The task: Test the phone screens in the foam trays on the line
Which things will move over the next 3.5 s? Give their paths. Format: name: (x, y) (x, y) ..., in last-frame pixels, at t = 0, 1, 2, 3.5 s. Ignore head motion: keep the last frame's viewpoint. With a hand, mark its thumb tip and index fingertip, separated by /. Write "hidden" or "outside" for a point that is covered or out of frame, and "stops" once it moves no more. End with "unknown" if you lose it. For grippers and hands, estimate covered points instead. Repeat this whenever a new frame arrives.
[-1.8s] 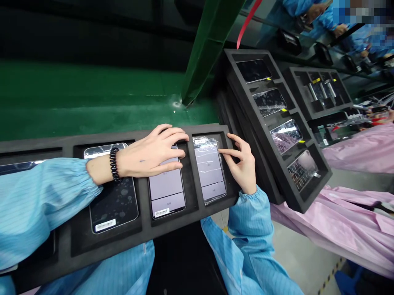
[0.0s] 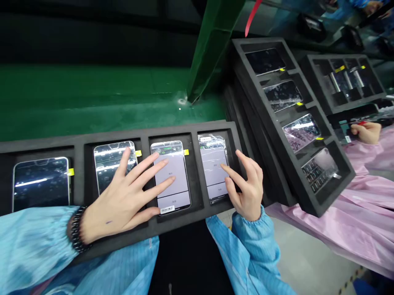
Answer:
left hand: (158, 204)/(172, 180) (171, 178)/(181, 157) (153, 246)/(161, 223) (158, 255)/(169, 207)
right hand: (226, 177)/(220, 165) (230, 159)/(222, 147) (230, 205)/(213, 198) (228, 207)/(212, 196)

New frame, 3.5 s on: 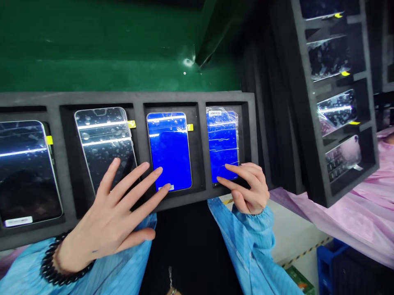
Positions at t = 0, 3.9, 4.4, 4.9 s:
smartphone with lit screen: (223, 148) (231, 148) (230, 148) (250, 149)
wrinkled clear plastic film: (223, 147) (232, 147) (231, 147) (252, 146)
right hand: (236, 192)/(218, 179) (249, 148)/(236, 131) (248, 144)/(232, 138) (280, 154)/(258, 130)

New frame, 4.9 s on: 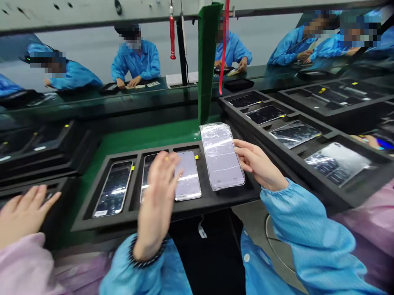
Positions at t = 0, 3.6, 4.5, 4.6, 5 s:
smartphone with lit screen: (222, 157) (218, 229) (215, 223) stops
wrinkled clear plastic film: (222, 155) (203, 217) (190, 231) (170, 219) (172, 212)
left hand: (152, 172)/(164, 152) (201, 215)/(239, 230) (190, 207)/(210, 199) (187, 207)/(208, 198) (186, 206)/(206, 197)
right hand: (230, 151)/(221, 147) (194, 183)/(205, 188) (192, 171)/(184, 170) (193, 169)/(180, 164) (206, 162)/(192, 159)

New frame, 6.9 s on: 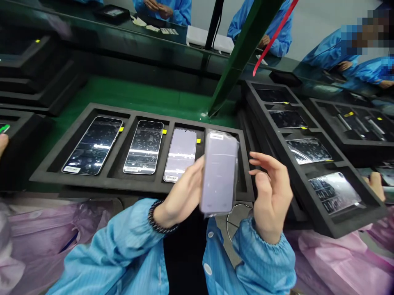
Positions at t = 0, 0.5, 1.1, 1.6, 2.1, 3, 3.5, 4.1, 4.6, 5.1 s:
smartphone with lit screen: (219, 173) (229, 167) (226, 162) stops
smartphone with lit screen: (180, 156) (180, 156) (180, 156) (183, 155) (192, 180) (192, 201) (191, 202) (198, 211) (197, 207) (196, 203)
wrinkled clear plastic film: (220, 173) (230, 167) (226, 162) stops
clear screen film with yellow tab: (180, 156) (180, 156) (180, 156) (183, 155) (192, 179) (192, 216) (191, 217) (184, 202) (162, 178) (170, 168)
left hand: (205, 158)/(223, 151) (182, 160)/(182, 136) (179, 161)/(180, 145) (174, 159)/(172, 139) (171, 158)/(214, 181) (175, 186)/(207, 197) (172, 188)/(204, 200) (188, 187)/(222, 221) (181, 184)/(207, 184) (176, 180)/(200, 175)
right hand: (259, 170)/(255, 155) (224, 149)/(218, 150) (198, 133)/(195, 128) (192, 124)/(187, 131) (204, 127)/(197, 143) (213, 259)/(208, 245) (213, 254)/(207, 242) (220, 167)/(210, 177) (225, 159)/(202, 158) (201, 161)/(197, 154)

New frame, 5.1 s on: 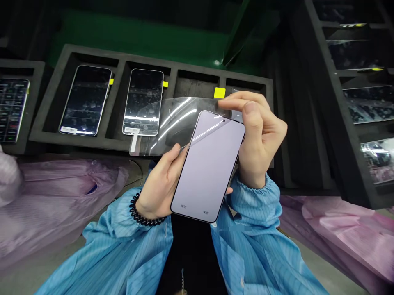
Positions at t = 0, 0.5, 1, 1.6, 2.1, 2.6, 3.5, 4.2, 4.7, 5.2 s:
smartphone with lit screen: (208, 166) (181, 135) (191, 110) stops
clear screen film with yellow tab: (175, 125) (183, 132) (191, 109) stops
left hand: (184, 140)/(214, 137) (148, 111)/(186, 111) (155, 112)/(157, 72) (159, 167)/(176, 132) (169, 172)/(179, 140) (170, 174)/(182, 138) (172, 175)/(182, 136) (170, 176)/(180, 132) (171, 175)/(181, 138) (168, 176)/(178, 131)
right hand: (217, 111)/(210, 105) (248, 157)/(249, 149) (247, 150)/(256, 133) (255, 148)/(242, 146) (248, 149)/(238, 142) (259, 150)/(249, 129) (249, 152)/(238, 144) (254, 153)/(251, 128) (248, 152)/(236, 137) (252, 151)/(268, 120)

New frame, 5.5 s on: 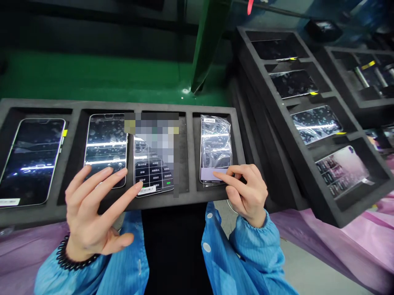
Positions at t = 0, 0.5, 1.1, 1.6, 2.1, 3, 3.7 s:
left hand: (133, 242)/(138, 186) (133, 240)/(139, 186) (134, 236)/(138, 184) (131, 191)/(127, 144) (146, 187)/(141, 142) (153, 167)/(157, 137) (158, 159)/(156, 131)
right hand: (228, 182)/(216, 172) (225, 174)/(221, 156) (241, 184)/(222, 170) (236, 148)/(229, 137) (234, 148)/(229, 135) (241, 152)/(227, 149) (241, 151)/(228, 148)

